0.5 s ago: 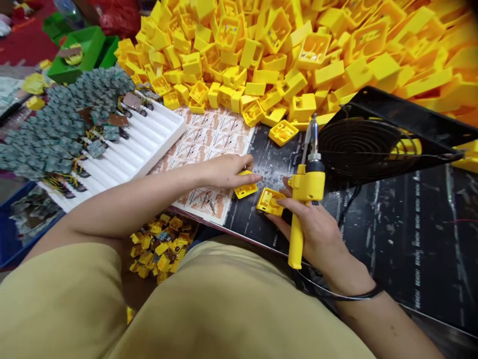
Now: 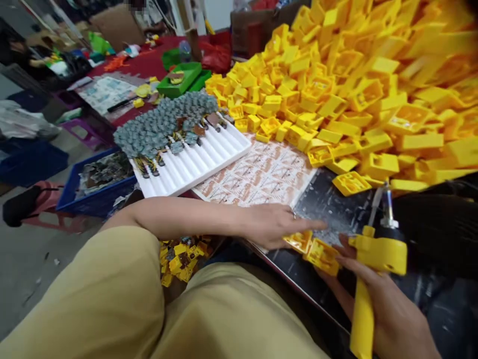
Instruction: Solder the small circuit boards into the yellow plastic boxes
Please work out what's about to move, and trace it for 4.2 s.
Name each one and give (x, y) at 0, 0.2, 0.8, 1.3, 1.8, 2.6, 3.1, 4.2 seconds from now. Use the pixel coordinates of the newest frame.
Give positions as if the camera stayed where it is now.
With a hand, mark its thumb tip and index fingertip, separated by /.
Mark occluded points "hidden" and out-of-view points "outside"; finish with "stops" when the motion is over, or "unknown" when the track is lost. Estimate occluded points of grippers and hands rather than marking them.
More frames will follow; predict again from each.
yellow soldering iron: (377, 255) (380, 258) (362, 241) (362, 239) (359, 237) (357, 235) (356, 233) (349, 227)
yellow plastic box: (323, 256) (319, 257) (315, 247) (313, 246) (313, 245) (312, 246) (312, 245) hidden
small brown circuit board: (213, 120) (213, 120) (217, 108) (220, 99) (217, 121) (229, 181) stops
small green circuit board: hidden hidden hidden hidden hidden hidden (222, 103) (289, 211)
left hand: (291, 245)/(317, 225) (261, 175)/(271, 159) (235, 127)/(232, 125) (220, 105)/(226, 93) (207, 119)/(220, 112) (236, 131)/(235, 128) (214, 87)/(220, 81) (285, 200)/(302, 198)
right hand: (326, 268)/(332, 249) (321, 266)/(329, 246) (309, 245)/(321, 236) (311, 248)/(325, 236) (311, 249)/(322, 233) (311, 248)/(320, 234) (312, 244)/(320, 233) (305, 250)/(310, 234)

